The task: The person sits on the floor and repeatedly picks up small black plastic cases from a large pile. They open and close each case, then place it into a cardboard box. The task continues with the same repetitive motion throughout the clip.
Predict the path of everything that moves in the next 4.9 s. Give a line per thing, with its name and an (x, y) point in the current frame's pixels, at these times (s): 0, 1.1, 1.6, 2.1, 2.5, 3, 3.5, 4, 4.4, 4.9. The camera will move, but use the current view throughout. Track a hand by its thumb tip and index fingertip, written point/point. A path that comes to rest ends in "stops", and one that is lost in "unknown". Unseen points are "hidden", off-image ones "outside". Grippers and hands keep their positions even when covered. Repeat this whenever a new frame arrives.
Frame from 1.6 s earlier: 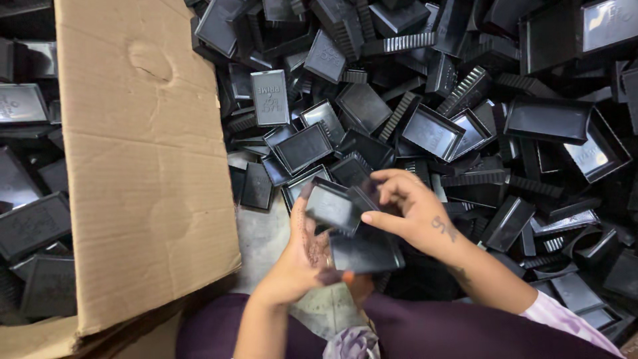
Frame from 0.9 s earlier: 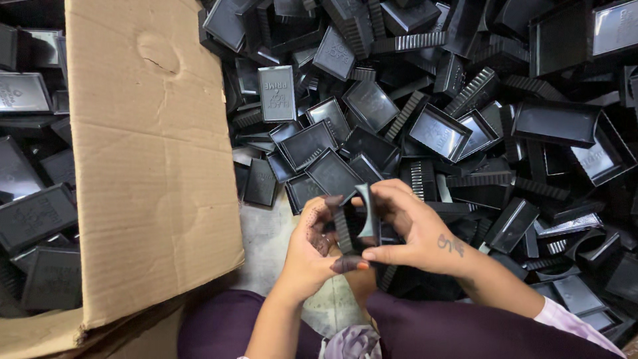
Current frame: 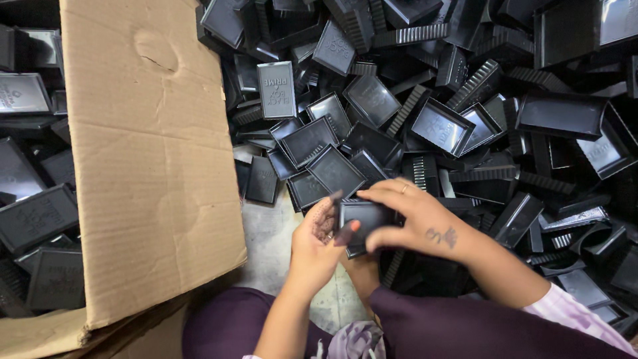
black plastic case base: hidden (376, 191) (387, 179) (376, 210) (381, 210) (351, 228) (343, 285) (342, 254) (288, 212) hidden
black ribbed case lid: (306, 189) (306, 189) (348, 203) (348, 217) hidden hidden hidden hidden hidden hidden
left hand: (356, 230)/(340, 193) (337, 215)/(304, 180) (351, 229)/(321, 178) (369, 242)/(338, 195) (361, 252)/(331, 196) (339, 249)/(329, 217) (327, 292)/(314, 256) (332, 256)/(314, 243) (261, 241)/(242, 208) (207, 185)/(123, 156)
right hand: (374, 246)/(364, 193) (382, 210)/(391, 192) (389, 218)/(392, 145) (380, 241)/(363, 181) (399, 205)/(381, 198) (381, 261)/(375, 220) (397, 358)/(366, 281) (390, 221)/(379, 239) (446, 183)/(420, 186) (487, 318)/(513, 348)

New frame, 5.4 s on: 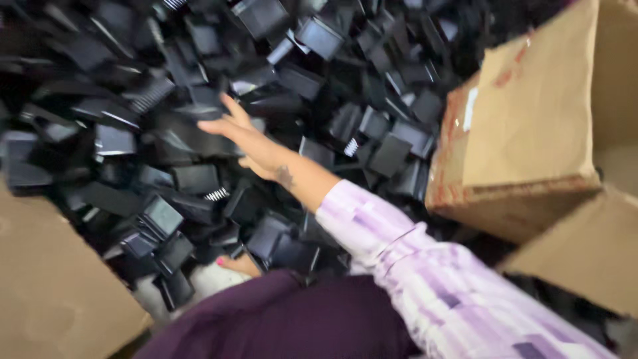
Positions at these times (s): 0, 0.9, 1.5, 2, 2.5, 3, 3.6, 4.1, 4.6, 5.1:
left hand: (259, 217)/(244, 195) (322, 292)/(318, 283) (321, 283)/(313, 275) (336, 278)/(323, 272) (298, 259)/(281, 253) (68, 341)/outside (53, 352)/outside outside (234, 235)/(177, 215) (239, 234)/(207, 238)
right hand: (208, 125)/(223, 99) (362, 190)/(400, 181) (393, 205)/(391, 204) (417, 188)/(407, 202) (363, 162)/(364, 174) (244, 133)/(251, 112) (377, 210)/(372, 233) (237, 158)/(232, 165) (238, 145)/(236, 137) (378, 188)/(388, 190)

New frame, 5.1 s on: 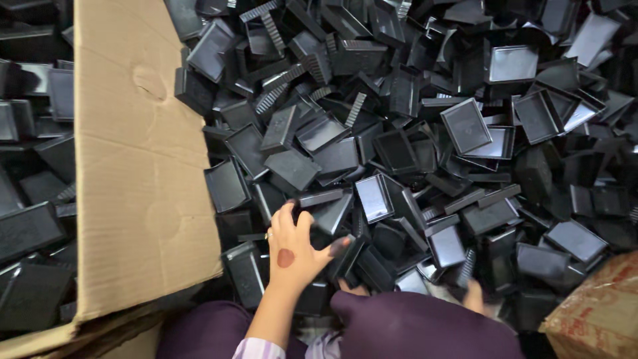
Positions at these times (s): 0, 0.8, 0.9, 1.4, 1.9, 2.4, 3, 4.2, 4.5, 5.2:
black plastic case base: (319, 198) (309, 217) (312, 223) (298, 213) (309, 214) (306, 213) (315, 219) hidden hidden hidden
black ribbed case lid: hidden (383, 201) (388, 199) (313, 197) (335, 180) (345, 192) (324, 214) hidden hidden hidden
black plastic case: hidden hidden hidden hidden hidden hidden hidden (227, 248) (305, 233) (318, 231)
left hand: (337, 240)/(308, 224) (324, 248)/(308, 199) (322, 249)/(317, 199) (310, 216)/(299, 210) (327, 218)/(313, 202) (334, 226)/(311, 190) (349, 245)/(314, 204) (187, 216)/(215, 176) (271, 203)/(292, 191) (338, 231)/(297, 205)
right hand: (464, 275)/(467, 281) (369, 201)/(377, 169) (378, 201)/(383, 164) (326, 218)/(305, 175) (339, 194)/(332, 142) (347, 206)/(324, 169) (322, 232)/(315, 189) (366, 183)/(380, 160) (361, 221)/(387, 158) (339, 273)/(313, 241)

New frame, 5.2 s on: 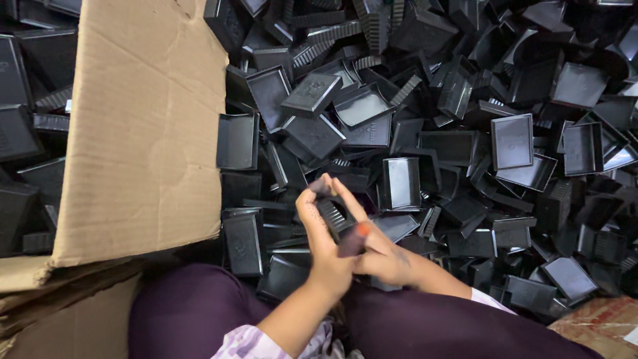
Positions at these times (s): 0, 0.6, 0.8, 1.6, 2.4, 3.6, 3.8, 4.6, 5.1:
black plastic case: (334, 214) (387, 245) (390, 243) hidden hidden hidden hidden hidden hidden
black plastic case: hidden hidden hidden (341, 191) (361, 208) hidden hidden hidden hidden
black plastic case: hidden hidden hidden hidden hidden (327, 211) (374, 215) (374, 227) (343, 245)
black ribbed case lid: hidden hidden hidden hidden hidden hidden (274, 226) (333, 215) hidden
left hand: (363, 222)/(318, 182) (385, 283)/(393, 248) (395, 281)/(397, 241) (313, 194)/(308, 162) (361, 240)/(349, 184) (268, 234)/(221, 213) (287, 228)/(252, 194) (334, 249)/(328, 232) (343, 278)/(331, 220)
right hand: (345, 263)/(321, 223) (451, 215)/(396, 222) (418, 205)/(392, 215) (354, 225)/(355, 170) (348, 261)/(354, 182) (339, 231)/(336, 207) (389, 202)/(369, 185) (366, 245)/(376, 224) (363, 281)/(337, 216)

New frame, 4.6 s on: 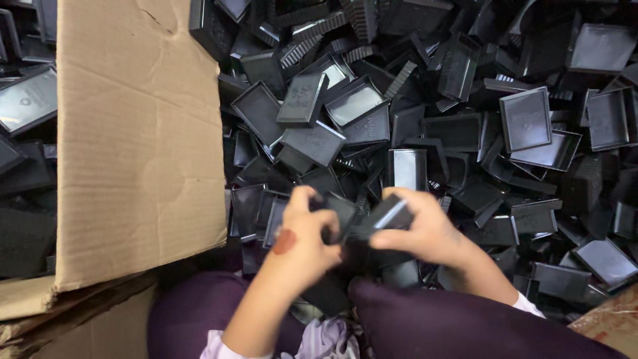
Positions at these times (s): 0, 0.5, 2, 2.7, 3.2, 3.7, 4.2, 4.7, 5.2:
black plastic case: (379, 223) (349, 245) (375, 264) (219, 152) (219, 152) (219, 152) (219, 152) (171, 145) (105, 133)
black plastic case: hidden hidden hidden (344, 175) (335, 216) (337, 215) (371, 260) hidden hidden
left hand: (340, 249)/(333, 232) (350, 278)/(334, 220) (388, 287)/(386, 247) (294, 246)/(271, 198) (329, 249)/(328, 186) (332, 251)/(331, 183) (377, 219)/(388, 233) (227, 140)/(215, 127) (148, 162)/(68, 132)
right hand: (371, 243)/(382, 221) (371, 280)/(340, 215) (373, 224)/(387, 226) (337, 185)/(349, 172) (338, 261)/(351, 216) (345, 252)/(348, 179) (369, 226)/(372, 220) (391, 172)/(409, 133) (396, 187)/(420, 149)

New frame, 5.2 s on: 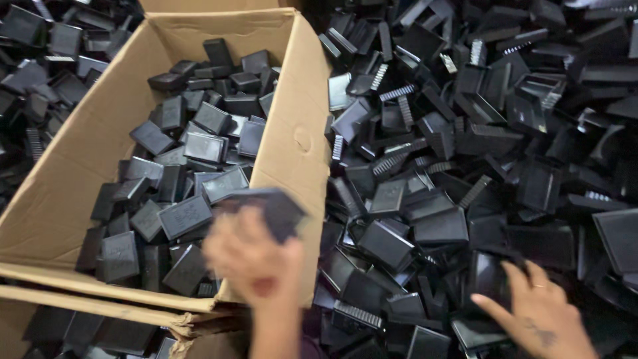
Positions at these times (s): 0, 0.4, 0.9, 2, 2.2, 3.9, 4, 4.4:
black plastic case: (261, 212) (197, 212) (227, 187) (227, 187) (227, 187) hidden hidden hidden
black plastic case: hidden hidden (415, 302) (426, 293) (434, 292) (394, 291) (342, 270) hidden
black plastic case base: hidden hidden hidden hidden hidden (457, 296) (457, 296) (464, 281)
left hand: (277, 233)/(247, 210) (231, 199)/(168, 218) (433, 299)/(399, 270) (427, 322)/(421, 273) (434, 314)/(416, 275) (397, 331)/(403, 281) (351, 299)/(369, 256) (406, 281)/(394, 256)
right hand: (481, 296)/(510, 260) (499, 279)/(496, 259) (437, 309)/(442, 263) (439, 330)/(440, 262) (449, 323)/(455, 257) (529, 303)/(503, 252) (514, 290)/(504, 244) (450, 298)/(469, 268)

